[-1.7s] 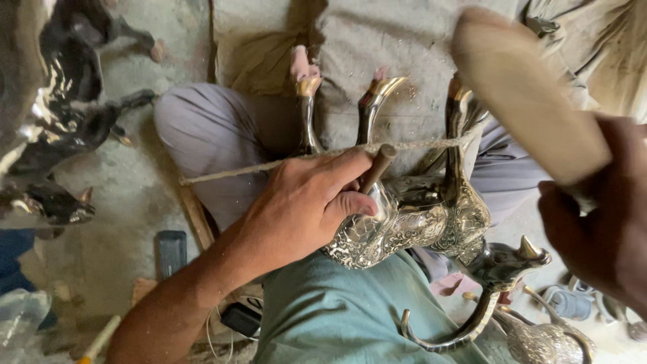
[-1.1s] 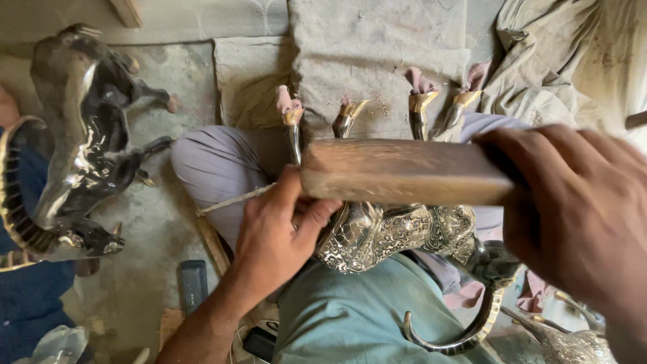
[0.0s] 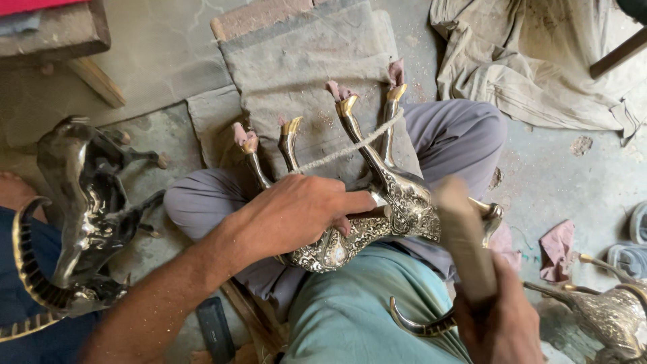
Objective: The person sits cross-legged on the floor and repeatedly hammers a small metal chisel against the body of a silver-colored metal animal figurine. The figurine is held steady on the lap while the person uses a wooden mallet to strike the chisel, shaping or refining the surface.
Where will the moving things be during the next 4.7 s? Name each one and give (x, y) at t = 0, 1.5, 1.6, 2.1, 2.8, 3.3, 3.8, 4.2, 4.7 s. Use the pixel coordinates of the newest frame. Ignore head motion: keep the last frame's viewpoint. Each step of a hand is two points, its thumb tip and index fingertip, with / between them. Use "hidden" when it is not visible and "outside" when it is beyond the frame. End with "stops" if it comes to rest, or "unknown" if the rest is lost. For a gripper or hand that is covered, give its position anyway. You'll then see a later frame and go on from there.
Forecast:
wooden mallet: (471, 258) (387, 119) (340, 106) (422, 134) (454, 220) (456, 123) (375, 117) (339, 124) (425, 145)
small metal chisel: (368, 212) (291, 171) (284, 179) (316, 171) (338, 186) (320, 172) (277, 186) (274, 192) (309, 180)
left hand: (342, 219)/(370, 206) (310, 183)/(288, 183) (305, 184)/(285, 186) (329, 192)/(307, 171) (335, 198)/(345, 178) (326, 193)/(313, 166) (297, 190)/(279, 196) (296, 195)/(278, 201) (323, 200)/(303, 180)
right hand: (464, 292)/(492, 250) (425, 125)/(395, 107) (390, 102)/(362, 81) (449, 166)/(433, 120) (476, 248)/(481, 204) (451, 178)/(466, 122) (385, 112)/(366, 112) (384, 116)/(371, 110) (471, 177)/(458, 136)

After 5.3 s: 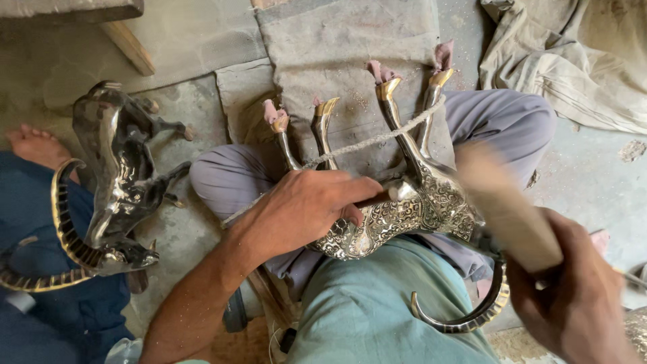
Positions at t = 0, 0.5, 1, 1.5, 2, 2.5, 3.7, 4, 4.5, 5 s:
wooden mallet: (521, 227) (539, 178) (456, 80) (400, 79) (430, 142) (450, 111) (491, 117) (500, 99) (578, 165) (513, 151)
small metal chisel: (372, 200) (339, 162) (340, 159) (327, 160) (272, 162) (311, 161) (350, 164) (368, 156) (408, 159) (383, 156)
left hand: (359, 212)/(375, 190) (352, 185)/(332, 164) (352, 180)/(336, 157) (342, 179)/(326, 162) (297, 170)/(283, 165) (329, 177)/(316, 162) (367, 173)/(346, 162) (379, 177)/(360, 157) (403, 188)/(399, 154) (386, 180)/(371, 154)
right hand: (515, 256)/(541, 208) (525, 218)/(561, 174) (480, 131)/(483, 82) (444, 114)/(426, 70) (480, 163)/(449, 102) (477, 139)/(466, 83) (527, 120)/(502, 90) (549, 138)/(528, 102) (556, 224)/(573, 171) (564, 176)/(538, 140)

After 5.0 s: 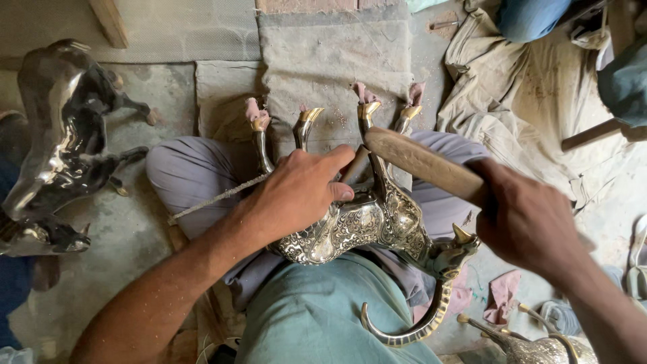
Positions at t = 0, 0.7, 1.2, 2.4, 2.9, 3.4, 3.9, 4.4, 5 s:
wooden mallet: (455, 180) (409, 105) (378, 81) (453, 153) (403, 70) (374, 103) (388, 98) (451, 101) (493, 132)
small metal chisel: (352, 170) (300, 165) (303, 164) (349, 164) (310, 164) (274, 162) (291, 174) (326, 150) (359, 157)
left hand: (352, 192)/(341, 166) (321, 174)/(296, 172) (324, 175)/(299, 174) (347, 191)/(338, 169) (326, 180)/(305, 165) (296, 170)/(277, 172) (306, 177)/(289, 175) (336, 173)/(323, 145) (353, 186)/(348, 159)
right hand: (493, 204)/(474, 172) (444, 129)/(427, 73) (432, 99)/(394, 60) (477, 172)/(462, 141) (444, 102)/(427, 62) (410, 115)/(391, 69) (393, 82)/(374, 80) (487, 103)/(454, 91) (492, 176)/(502, 138)

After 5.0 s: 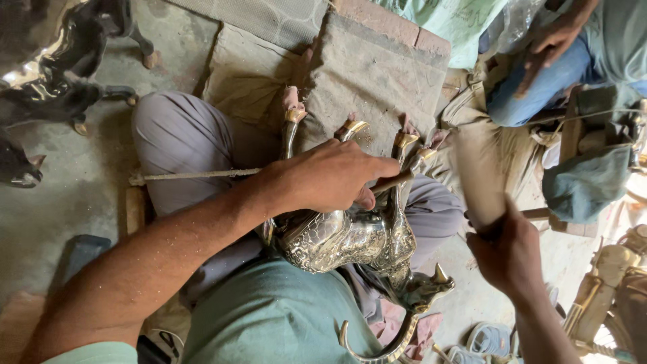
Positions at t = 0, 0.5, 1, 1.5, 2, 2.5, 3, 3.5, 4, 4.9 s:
wooden mallet: (483, 197) (466, 129) (428, 133) (464, 133) (372, 72) (426, 67) (482, 108) (501, 170) (467, 174) (418, 111)
small metal chisel: (389, 183) (364, 164) (327, 176) (307, 162) (305, 168) (324, 161) (355, 159) (376, 167) (373, 167) (306, 174)
left hand: (374, 208)/(376, 181) (364, 188)/(355, 165) (344, 187)/(323, 180) (330, 175)/(309, 173) (332, 175)/(308, 176) (342, 176)/(321, 171) (361, 185)/(345, 168) (376, 197)/(370, 164) (371, 195)/(369, 165) (331, 183)/(309, 185)
right hand: (472, 234)/(489, 205) (469, 169)/(478, 124) (471, 135)/(445, 118) (516, 140)/(506, 117) (430, 95)/(415, 70) (457, 89)/(449, 61) (509, 146)/(499, 120) (496, 201)/(512, 168) (490, 189)/(474, 170) (423, 91)/(408, 94)

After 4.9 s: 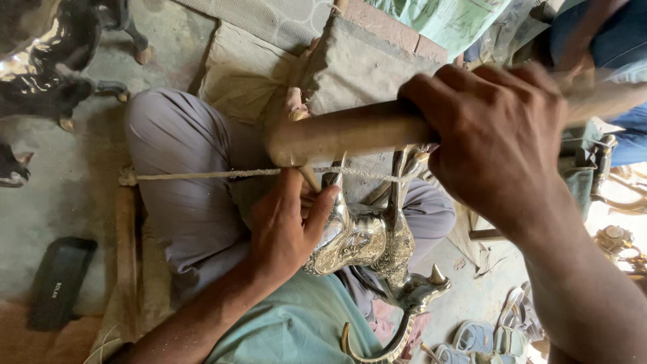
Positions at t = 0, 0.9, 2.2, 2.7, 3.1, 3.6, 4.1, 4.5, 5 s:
wooden mallet: (430, 123) (480, 191) (512, 217) (440, 133) (443, 136) (424, 145) (433, 168) (435, 180) (467, 128)
small metal chisel: (311, 180) (313, 161) (368, 179) (368, 179) (364, 181) (362, 182) (366, 184) (359, 186) (355, 178)
left hand: (336, 190)/(314, 191) (334, 178)/(315, 173) (382, 200)/(370, 176) (377, 199)/(364, 184) (372, 200)/(361, 183) (370, 202)/(358, 186) (371, 205)/(364, 187) (369, 202)/(363, 186) (364, 196)/(350, 182)
right hand: (436, 104)/(421, 105) (508, 175)/(507, 153) (482, 238)/(505, 226) (455, 182)/(443, 146) (447, 182)/(436, 156) (441, 186)/(426, 160) (449, 197)/(430, 167) (456, 188)/(447, 174) (425, 167)/(433, 149)

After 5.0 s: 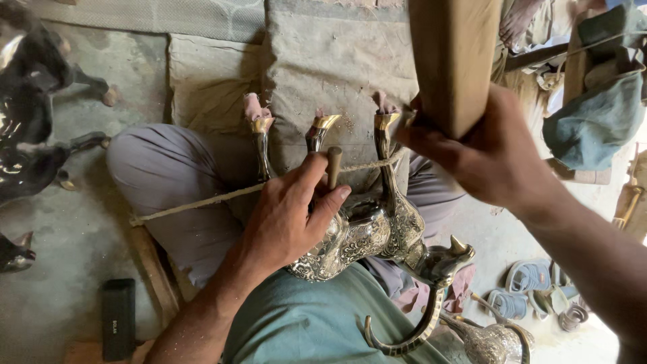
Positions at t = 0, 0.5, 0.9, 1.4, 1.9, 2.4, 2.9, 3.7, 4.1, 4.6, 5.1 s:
wooden mallet: (455, 81) (428, 74) (428, 81) (405, 116) (419, 140) (422, 95) (382, 65) (369, 95) (371, 80) (411, 115) (463, 147)
small metal chisel: (333, 172) (332, 174) (332, 174) (334, 177) (333, 187) (309, 181) (302, 180) (304, 176) (306, 177) (306, 181) (267, 192)
left hand: (345, 191)/(329, 177) (346, 193)/(329, 175) (345, 194)/(331, 180) (345, 198)/(331, 185) (347, 200)/(336, 184) (328, 194)/(309, 191) (324, 191)/(307, 181) (321, 191)/(305, 181) (322, 192)/(306, 183) (320, 195)/(309, 177) (294, 200)/(269, 176)
right hand: (410, 142)/(419, 114) (414, 136)/(413, 122) (409, 139)/(410, 119) (431, 131)/(421, 120) (432, 143)/(418, 127) (424, 142)/(431, 90) (391, 101)/(372, 73) (411, 101)/(388, 94) (412, 103)/(391, 96) (424, 103)/(406, 102) (489, 156)/(492, 119)

